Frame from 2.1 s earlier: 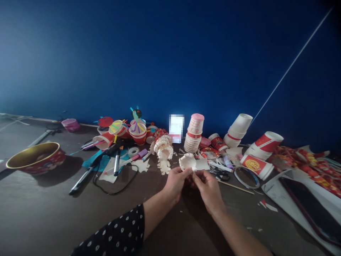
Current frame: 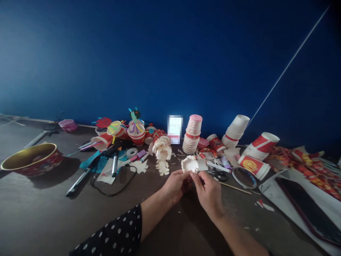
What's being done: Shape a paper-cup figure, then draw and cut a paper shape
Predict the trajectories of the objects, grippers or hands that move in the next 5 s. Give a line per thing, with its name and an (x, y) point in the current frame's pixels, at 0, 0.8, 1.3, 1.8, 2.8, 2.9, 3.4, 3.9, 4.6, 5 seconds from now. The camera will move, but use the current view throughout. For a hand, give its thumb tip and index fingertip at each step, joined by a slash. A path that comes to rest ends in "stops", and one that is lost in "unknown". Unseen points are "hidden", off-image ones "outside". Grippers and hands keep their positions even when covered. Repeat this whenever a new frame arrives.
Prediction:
white paper-cup figure with curled rim: (190, 166) (195, 165) (194, 167) (186, 163) (184, 160) (182, 159) (181, 158) (181, 158) (185, 160) (189, 163)
left hand: (193, 170)/(191, 175) (198, 174)/(197, 180) (196, 173)/(193, 180) (190, 168)/(190, 175) (189, 165)/(188, 173) (187, 164)/(186, 172) (184, 162)/(184, 170) (186, 163)/(185, 171) (189, 165)/(188, 173) (193, 169)/(191, 176)
right hand: (193, 175)/(196, 184) (199, 172)/(198, 182) (197, 169)/(199, 183) (194, 172)/(191, 172) (191, 174)/(190, 174) (190, 175)/(189, 174) (189, 178)/(186, 174) (190, 176)/(188, 174) (193, 173)/(193, 183) (194, 172)/(196, 187)

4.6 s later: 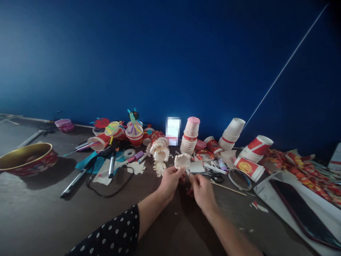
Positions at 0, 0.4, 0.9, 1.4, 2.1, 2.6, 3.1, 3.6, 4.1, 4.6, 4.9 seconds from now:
white paper-cup figure with curled rim: (182, 161) (186, 164) (188, 165) (188, 166) (181, 169) (184, 165) (189, 164) (189, 165) stops
left hand: (186, 166)/(185, 175) (190, 170)/(188, 177) (192, 172)/(191, 177) (192, 173)/(192, 176) (191, 174)/(187, 172) (191, 173)/(187, 175) (193, 176)/(189, 178) (191, 170)/(189, 179) (192, 172)/(188, 180) (189, 170)/(187, 179) (191, 173)/(190, 175)
right hand: (190, 174)/(190, 184) (191, 173)/(193, 188) (191, 173)/(193, 188) (193, 172)/(193, 185) (195, 173)/(193, 181) (191, 175)/(190, 178) (193, 175)/(193, 180) (195, 172)/(193, 182) (193, 172)/(193, 180) (190, 176)/(190, 177) (191, 176)/(193, 179)

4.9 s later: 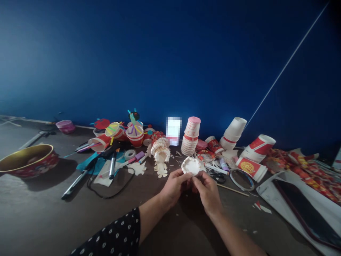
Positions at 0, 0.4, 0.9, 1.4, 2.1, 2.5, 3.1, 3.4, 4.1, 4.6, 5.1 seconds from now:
white paper-cup figure with curled rim: (191, 167) (190, 168) (187, 165) (189, 167) (190, 170) (193, 177) (195, 181) (196, 181) (190, 180) (188, 177) (187, 180)
left hand: (192, 174)/(191, 176) (192, 172)/(190, 179) (190, 171)/(188, 178) (190, 174)/(189, 178) (189, 176)/(187, 181) (191, 183)/(189, 188) (190, 186)/(189, 192) (191, 184)/(190, 191) (191, 175)/(191, 169) (185, 169)/(186, 170) (189, 173)/(191, 170)
right hand: (192, 176)/(194, 180) (193, 175)/(194, 179) (192, 175)/(191, 179) (190, 175)/(191, 181) (195, 173)/(196, 167) (199, 173)/(196, 169) (194, 177)/(190, 174) (194, 177)/(192, 169) (193, 177)/(191, 178) (190, 180)/(192, 171) (192, 178)/(190, 172)

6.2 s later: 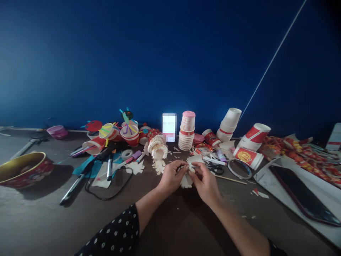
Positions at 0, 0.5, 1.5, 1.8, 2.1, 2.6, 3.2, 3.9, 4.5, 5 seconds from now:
white paper-cup figure with curled rim: (187, 178) (186, 177) (190, 167) (186, 164) (178, 160) (179, 166) stops
small white paper rectangle: (195, 160) (195, 160) (195, 160) (195, 160) (195, 160) (194, 163) (200, 162) (196, 185) (193, 192) (195, 180)
left hand: (187, 166)/(189, 166) (187, 167)/(189, 166) (188, 171)/(185, 162) (181, 167)/(182, 165) (175, 162)/(172, 155) (174, 167)/(173, 158) (182, 162)/(179, 155) (194, 179)/(189, 180) (187, 182)/(184, 183) (191, 214)/(181, 194)
right hand: (190, 172)/(191, 165) (189, 173)/(189, 167) (194, 168)/(194, 168) (197, 165)/(196, 166) (208, 160)/(204, 156) (199, 163)/(193, 155) (203, 157)/(201, 160) (196, 171)/(200, 182) (193, 178)/(197, 186) (198, 169)/(199, 177)

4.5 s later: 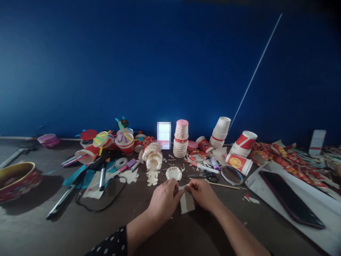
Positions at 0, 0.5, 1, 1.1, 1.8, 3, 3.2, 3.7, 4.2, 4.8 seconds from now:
small white paper rectangle: (186, 200) (188, 186) (186, 187) (185, 189) (183, 196) (175, 192) stops
white marker pen: (208, 169) (208, 169) (208, 169) (208, 169) (204, 169) (194, 186) (194, 187) (195, 186) (195, 183) (195, 187)
left hand: (181, 190)/(178, 191) (184, 223)/(175, 202) (183, 208)/(192, 204) (185, 214)/(192, 203) (184, 213)/(188, 213) (183, 198)/(181, 206) (184, 197)/(184, 209) (186, 195)/(183, 214) (186, 192)/(183, 211) (186, 202)/(180, 216)
right hand: (187, 185)/(191, 194) (192, 176)/(193, 184) (190, 178)/(191, 186) (187, 182)/(188, 189) (205, 171)/(205, 172) (184, 184)/(188, 195) (186, 184)/(189, 195) (188, 181)/(190, 195) (189, 177)/(192, 193) unknown

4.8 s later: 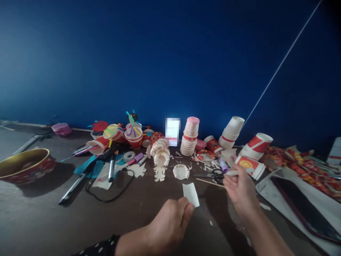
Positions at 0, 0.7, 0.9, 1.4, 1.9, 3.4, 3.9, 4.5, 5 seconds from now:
small white paper rectangle: (191, 194) (191, 194) (191, 194) (189, 192) (186, 192) (182, 188) stops
white marker pen: (208, 188) (208, 194) (215, 188) (212, 183) (213, 181) (202, 187) (202, 188) (200, 190) (206, 185)
small orange-pink marker cap: hidden (189, 189) (194, 182) (200, 180) hidden hidden hidden hidden hidden
left hand: (196, 202)/(189, 215) (191, 192)/(188, 199) (193, 200)/(186, 204) (203, 248)/(198, 208) stops

